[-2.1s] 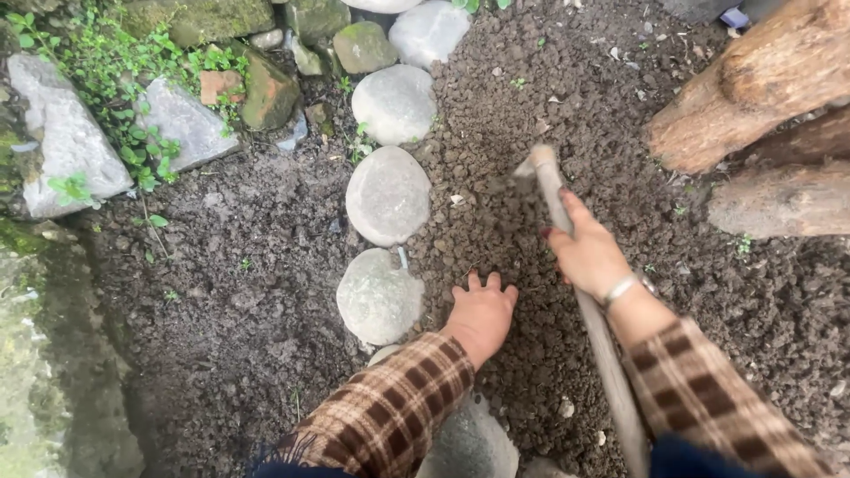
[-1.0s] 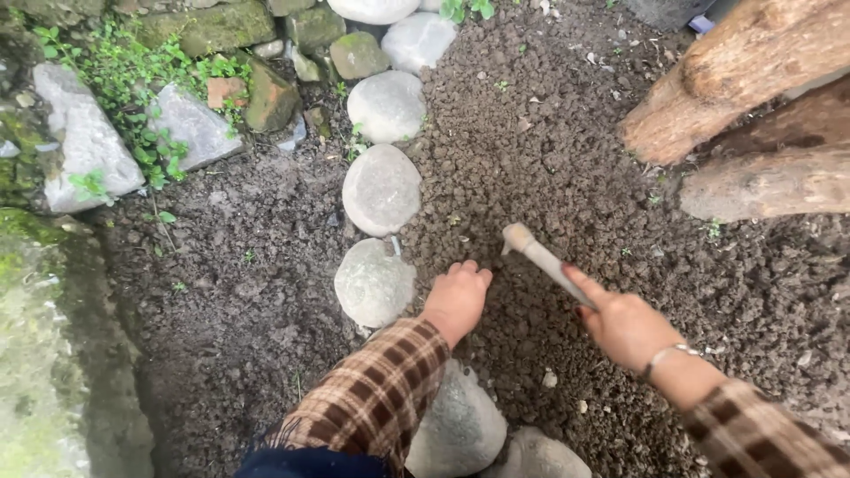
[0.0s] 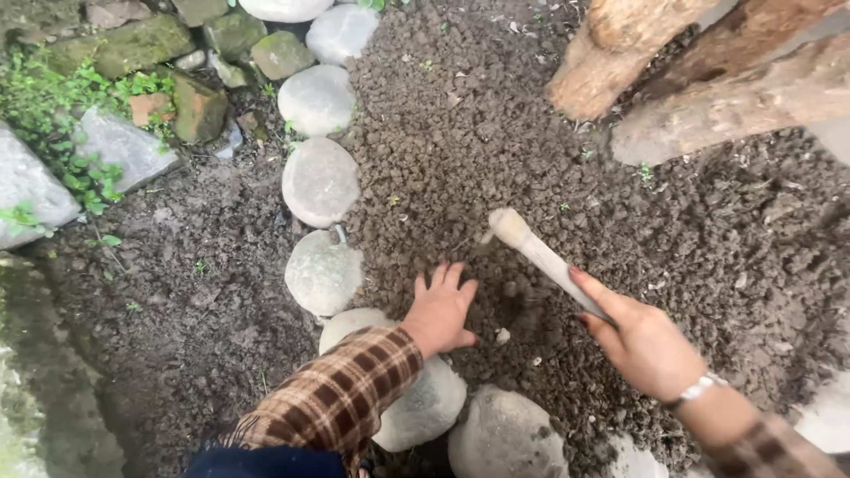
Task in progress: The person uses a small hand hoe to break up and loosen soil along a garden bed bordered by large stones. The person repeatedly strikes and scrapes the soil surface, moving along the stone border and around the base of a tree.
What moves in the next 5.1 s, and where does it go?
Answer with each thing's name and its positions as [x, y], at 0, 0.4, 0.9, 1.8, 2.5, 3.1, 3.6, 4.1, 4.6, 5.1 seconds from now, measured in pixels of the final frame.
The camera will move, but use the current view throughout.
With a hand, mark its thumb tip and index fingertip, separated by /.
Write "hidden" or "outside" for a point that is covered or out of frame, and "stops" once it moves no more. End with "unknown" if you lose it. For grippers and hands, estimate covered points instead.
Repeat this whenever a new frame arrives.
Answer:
small wooden-handled hand hoe: [591, 295] [606, 324] [585, 324] [619, 337] [593, 312] [627, 252] [608, 214] [558, 205] [542, 207] [528, 174]
left hand: [475, 344]/[474, 282] [458, 344]/[479, 302] [459, 319]/[467, 306] [478, 282]/[499, 255] [502, 269]/[504, 250] [495, 301]/[501, 256] [488, 293]/[504, 257] [489, 284]/[506, 254] [495, 286]/[510, 258] [497, 287]/[511, 258]
right hand: [587, 320]/[570, 273] [602, 351]/[574, 297] [584, 351]/[566, 300] [580, 296]/[580, 260] [573, 264]/[584, 231] [615, 209]/[632, 178] [597, 180]/[621, 152] [553, 164]/[578, 135] [517, 165]/[525, 139] [501, 140]/[516, 105]

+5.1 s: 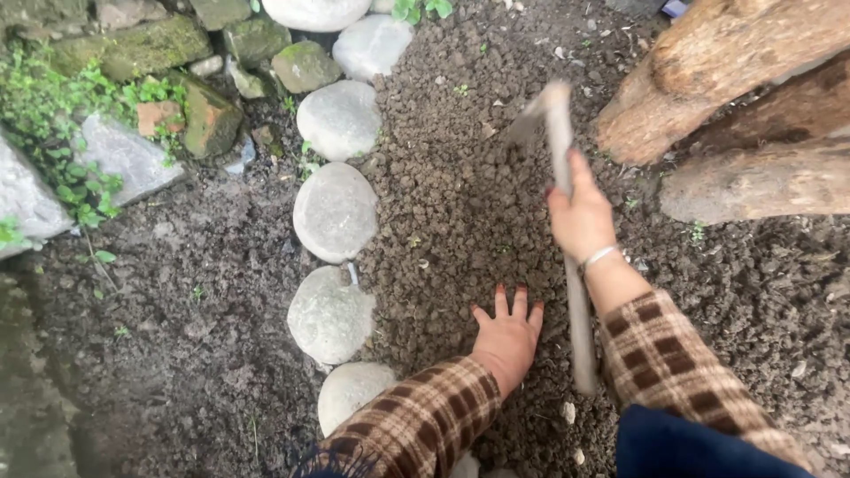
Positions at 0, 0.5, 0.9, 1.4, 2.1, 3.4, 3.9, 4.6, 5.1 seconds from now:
small wooden-handled hand hoe: [570, 228] [553, 216] [562, 246] [613, 355] [726, 428] outside outside outside [740, 455]
left hand: [519, 340]/[536, 308] [522, 339]/[538, 308] [521, 337]/[539, 307] [517, 335]/[528, 323] [529, 355]/[562, 325] outside [605, 454]/[622, 405] [608, 408]/[622, 398] [615, 399]/[641, 380]
right hand: [543, 189]/[563, 149] [533, 188]/[560, 141] [533, 219]/[557, 166] [585, 326]/[594, 288] [706, 404]/[730, 348] [797, 449]/[826, 401] outside/[768, 445] [811, 435]/[842, 401] [742, 403]/[763, 372]

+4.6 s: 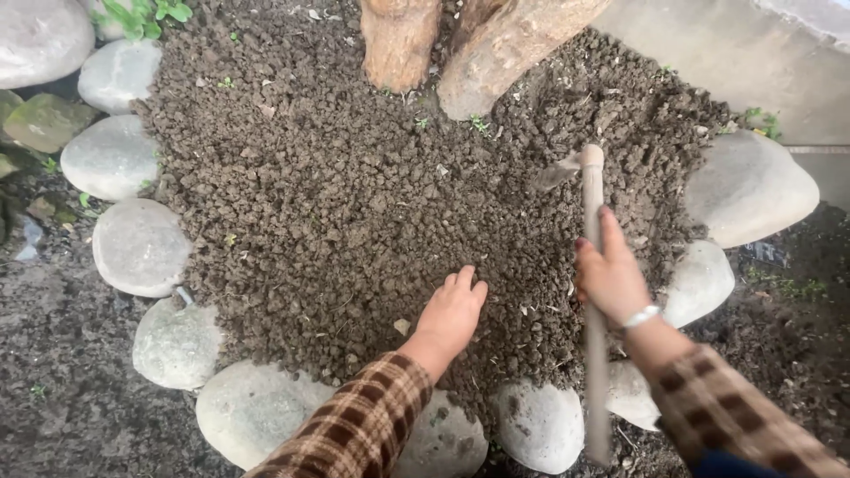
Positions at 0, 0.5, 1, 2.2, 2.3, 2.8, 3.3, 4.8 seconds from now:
small wooden-handled hand hoe: [594, 292] [562, 287] [587, 265] [595, 331] [609, 311] [627, 314] [662, 314] [601, 302]
left hand: [471, 302]/[481, 289] [463, 292]/[480, 267] [483, 314]/[484, 273] [462, 313]/[482, 278] [464, 314]/[483, 277] [467, 316]/[483, 278] [492, 312]/[496, 287] [594, 389]/[591, 405]
right hand: [584, 245]/[601, 210] [545, 246]/[558, 215] [562, 220]/[573, 195] [565, 295]/[569, 261] [591, 276]/[594, 243] [613, 291]/[612, 297] [646, 296]/[635, 302] [589, 289]/[583, 297]

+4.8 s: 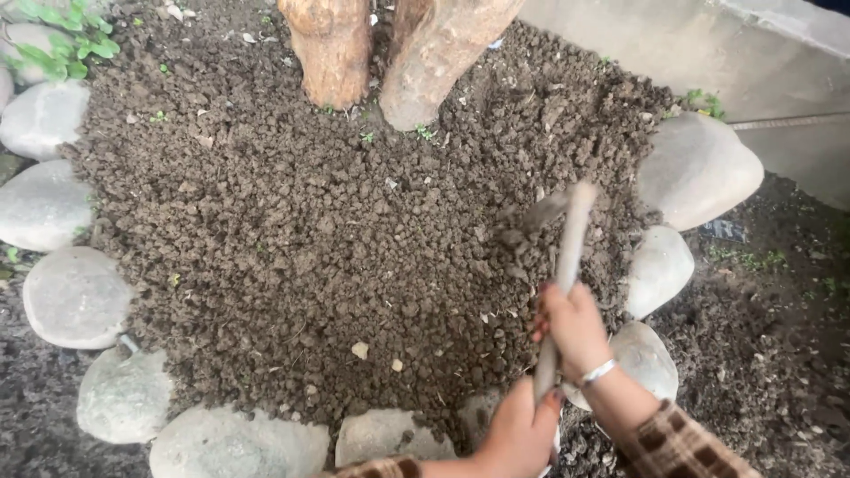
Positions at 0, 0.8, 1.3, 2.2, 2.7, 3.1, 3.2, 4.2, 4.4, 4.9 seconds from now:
small wooden-handled hand hoe: [558, 299] [534, 288] [555, 259] [603, 251] [617, 265] [626, 282] [593, 325] [627, 264] [613, 213] [571, 247]
left hand: [558, 389]/[558, 405] [535, 356]/[537, 375] [482, 327]/[463, 283] stops
right hand: [545, 287]/[541, 295] [523, 260]/[524, 269] [543, 219]/[539, 215] [599, 221]/[595, 224] [617, 229]/[613, 244] [626, 251]/[626, 264] [587, 287]/[583, 301] [613, 213]/[609, 228] [591, 194]/[596, 210] [564, 213]/[560, 225]

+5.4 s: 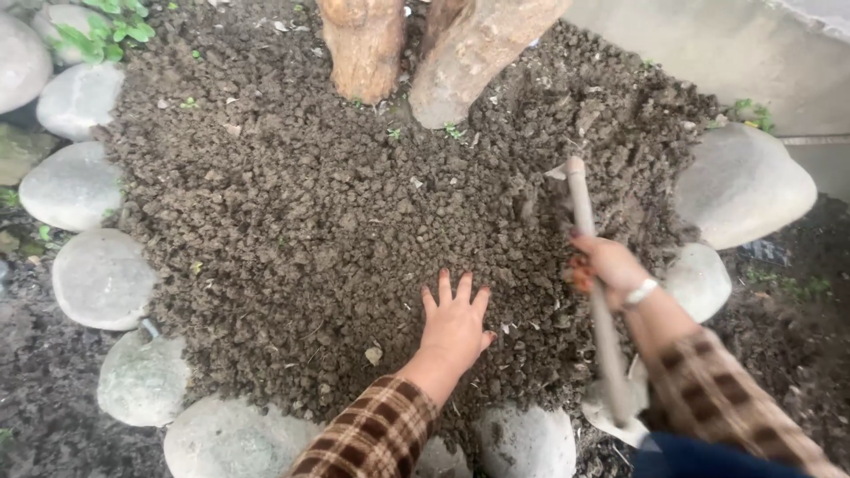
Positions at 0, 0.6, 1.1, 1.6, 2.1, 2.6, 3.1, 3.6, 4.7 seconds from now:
small wooden-handled hand hoe: [595, 281] [570, 281] [547, 309] [501, 331] [463, 320] [444, 306] [417, 342] [390, 339] [259, 308]
left hand: [492, 336]/[484, 293] [470, 330]/[477, 298] [429, 298]/[433, 280] [378, 305]/[369, 272] [334, 313]/[331, 300] [312, 306]/[309, 309] [263, 326]/[254, 286] [273, 341]/[257, 315] [239, 316]/[212, 286]
right hand: [571, 232]/[570, 245] [553, 251]/[547, 266] [523, 292]/[524, 302] [476, 344]/[485, 326] [451, 331]/[442, 285] [437, 323]/[434, 271] [409, 354]/[392, 312] [382, 352]/[371, 316] [248, 330]/[234, 273]

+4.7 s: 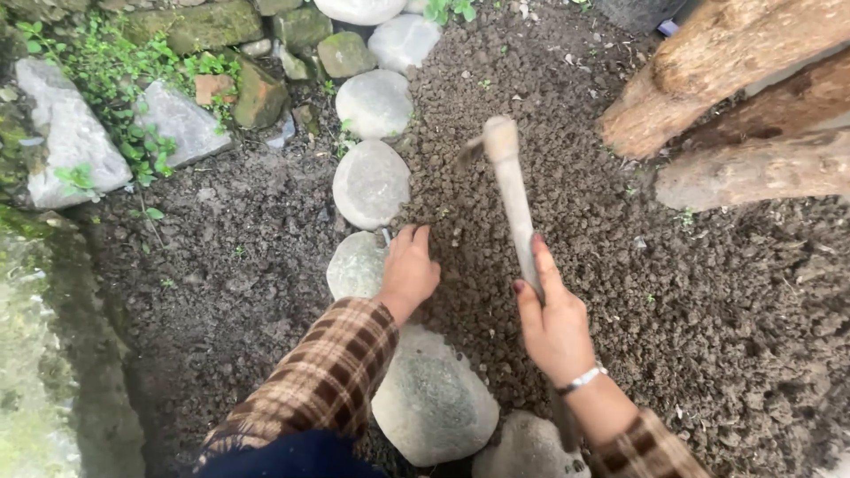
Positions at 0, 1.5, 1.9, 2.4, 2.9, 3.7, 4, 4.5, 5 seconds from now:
small wooden-handled hand hoe: [535, 276] [556, 290] [549, 282] [551, 247] [583, 220] [515, 161] [520, 162] [524, 146] [519, 125]
left hand: [434, 264]/[426, 229] [465, 268]/[463, 241] [465, 262]/[463, 233] [473, 269]/[464, 236] [472, 233]/[466, 199] [445, 173]/[440, 150] [450, 169]/[451, 150] [463, 177]/[459, 140] [465, 183]/[460, 149]
right hand: [518, 288]/[526, 238] [538, 252]/[551, 226] [529, 237]/[539, 214] [536, 213]/[542, 183] [575, 209]/[588, 167] [497, 127]/[515, 107] [500, 121]/[513, 106] [505, 105]/[517, 93] [505, 100]/[523, 73]

